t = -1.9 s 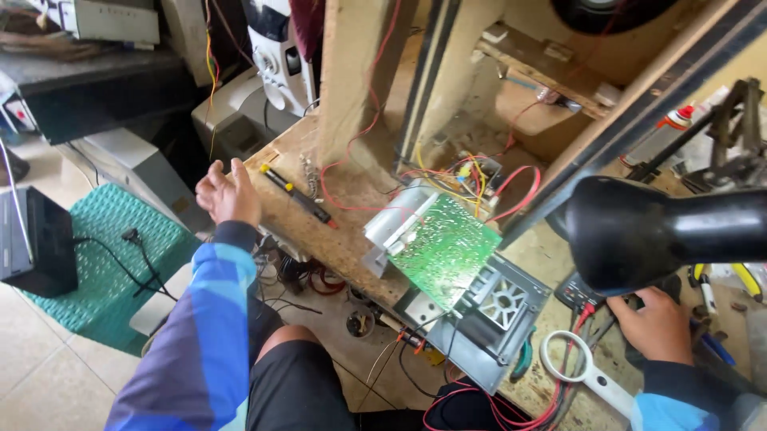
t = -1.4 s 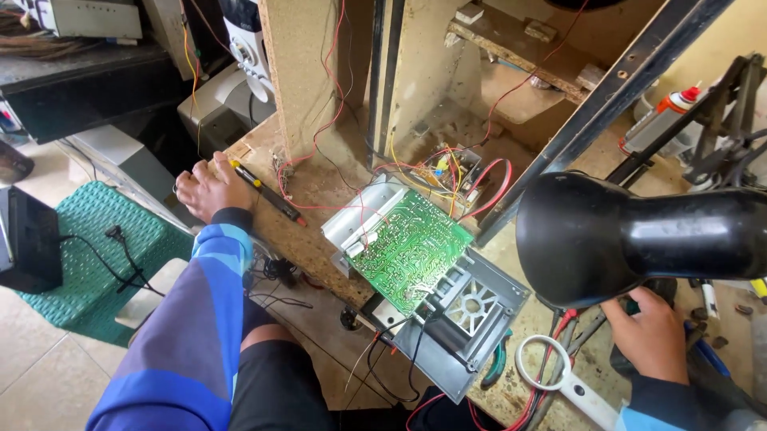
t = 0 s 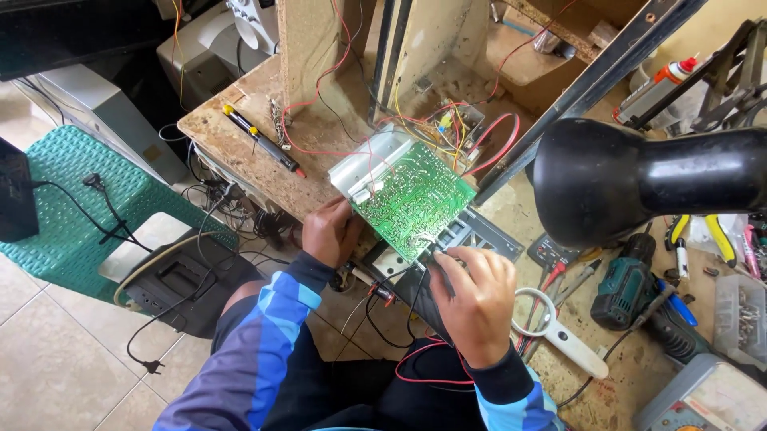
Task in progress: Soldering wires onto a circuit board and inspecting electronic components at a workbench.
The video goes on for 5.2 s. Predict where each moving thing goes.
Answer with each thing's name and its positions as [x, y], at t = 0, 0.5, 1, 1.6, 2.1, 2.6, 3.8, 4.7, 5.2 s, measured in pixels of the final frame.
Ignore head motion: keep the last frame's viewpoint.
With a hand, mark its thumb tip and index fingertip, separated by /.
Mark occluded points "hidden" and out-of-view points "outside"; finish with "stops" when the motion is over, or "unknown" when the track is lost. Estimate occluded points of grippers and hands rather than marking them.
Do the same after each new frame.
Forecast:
left hand: [355, 210]/[350, 223] [353, 214]/[344, 219] [357, 215]/[349, 207] [359, 217]/[349, 210] [358, 218]/[348, 212] [359, 217]/[347, 213] [359, 216]/[344, 217] [358, 217]/[350, 203] [357, 216]/[349, 206]

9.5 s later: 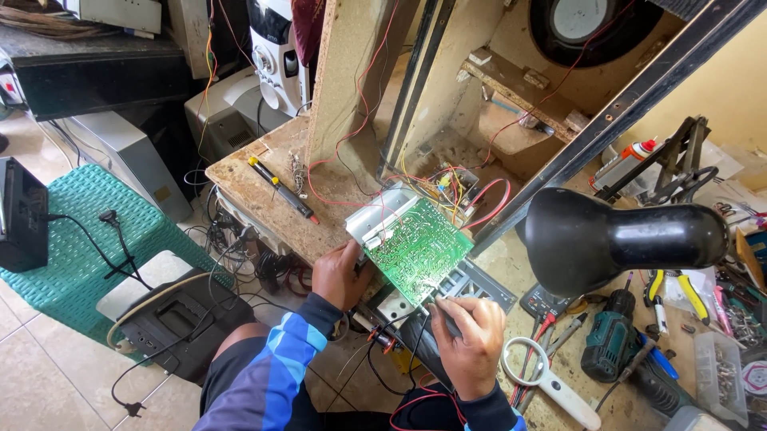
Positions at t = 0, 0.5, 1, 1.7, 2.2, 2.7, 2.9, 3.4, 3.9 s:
left hand: [366, 261]/[359, 254] [365, 264]/[357, 259] [366, 263]/[360, 257] [367, 264]/[359, 254] [370, 262]/[359, 231] [366, 261]/[356, 239] [366, 264]/[359, 241] [366, 261]/[359, 232] [366, 262]/[358, 230]

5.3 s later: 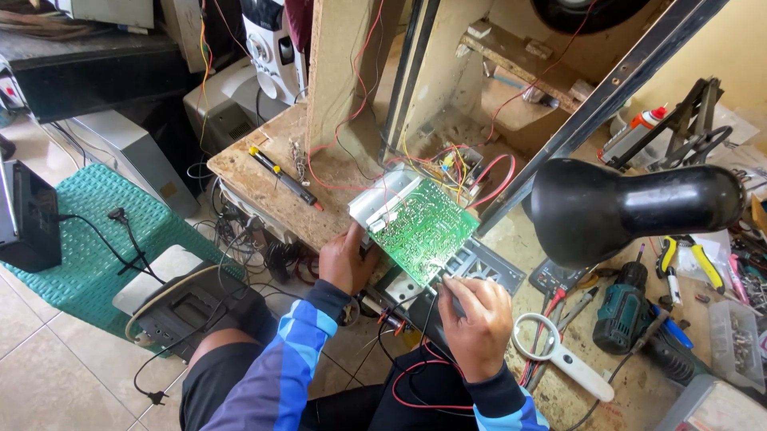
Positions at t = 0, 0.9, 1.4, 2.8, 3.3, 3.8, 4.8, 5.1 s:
left hand: [372, 246]/[364, 212] [371, 243]/[365, 216] [370, 245]/[365, 213] [376, 247]/[362, 237] [368, 249]/[359, 246] [372, 247]/[362, 234] stops

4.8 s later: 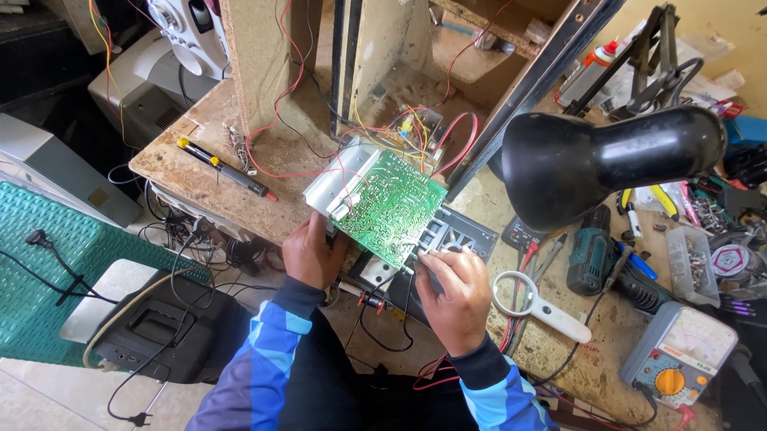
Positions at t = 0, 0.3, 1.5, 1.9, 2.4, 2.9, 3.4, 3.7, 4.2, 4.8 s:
thin red speaker wire: [477, 37] [477, 37] [477, 37] [477, 37] [477, 37] [477, 37] [477, 37] [477, 37] [477, 37] [486, 5]
left hand: [337, 233]/[327, 221] [338, 235]/[325, 226] [339, 235]/[326, 228] [341, 233]/[328, 217] [341, 232]/[329, 207] [329, 158]/[331, 145] [438, 106]/[436, 99] [417, 79]/[428, 83] [426, 86]/[432, 98] [390, 24]/[415, 27]
right hand: [419, 261]/[423, 258] [419, 262]/[423, 258] [420, 266]/[426, 262] [420, 265]/[425, 261] [430, 284]/[439, 269] [557, 324]/[565, 314] [547, 323]/[544, 318] [543, 319]/[541, 314] [544, 318]/[544, 315] [540, 316]/[540, 309]

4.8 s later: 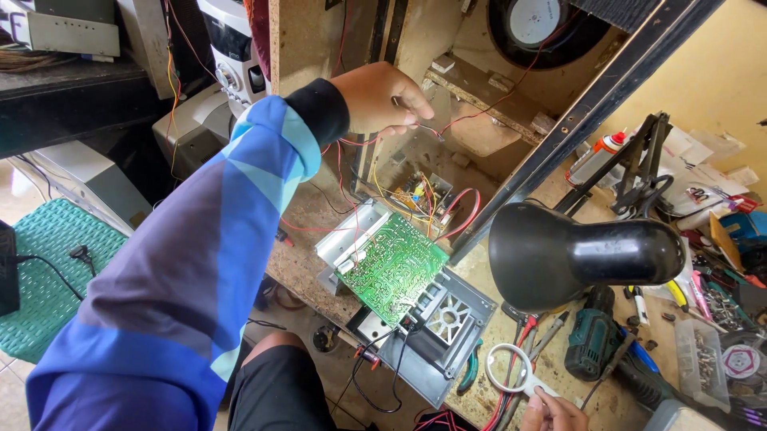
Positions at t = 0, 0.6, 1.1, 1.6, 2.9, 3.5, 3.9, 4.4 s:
thin red speaker wire: [494, 104] [490, 79] [482, 75] [467, 71] [464, 67] [466, 55] [469, 68] [479, 63]
left hand: [407, 117]/[429, 120] [412, 126]/[383, 134] [383, 111]/[384, 124] [363, 126]/[367, 128] [354, 127]/[352, 120] [372, 81]/[366, 91] [386, 88]/[376, 96] [371, 99]/[378, 102]

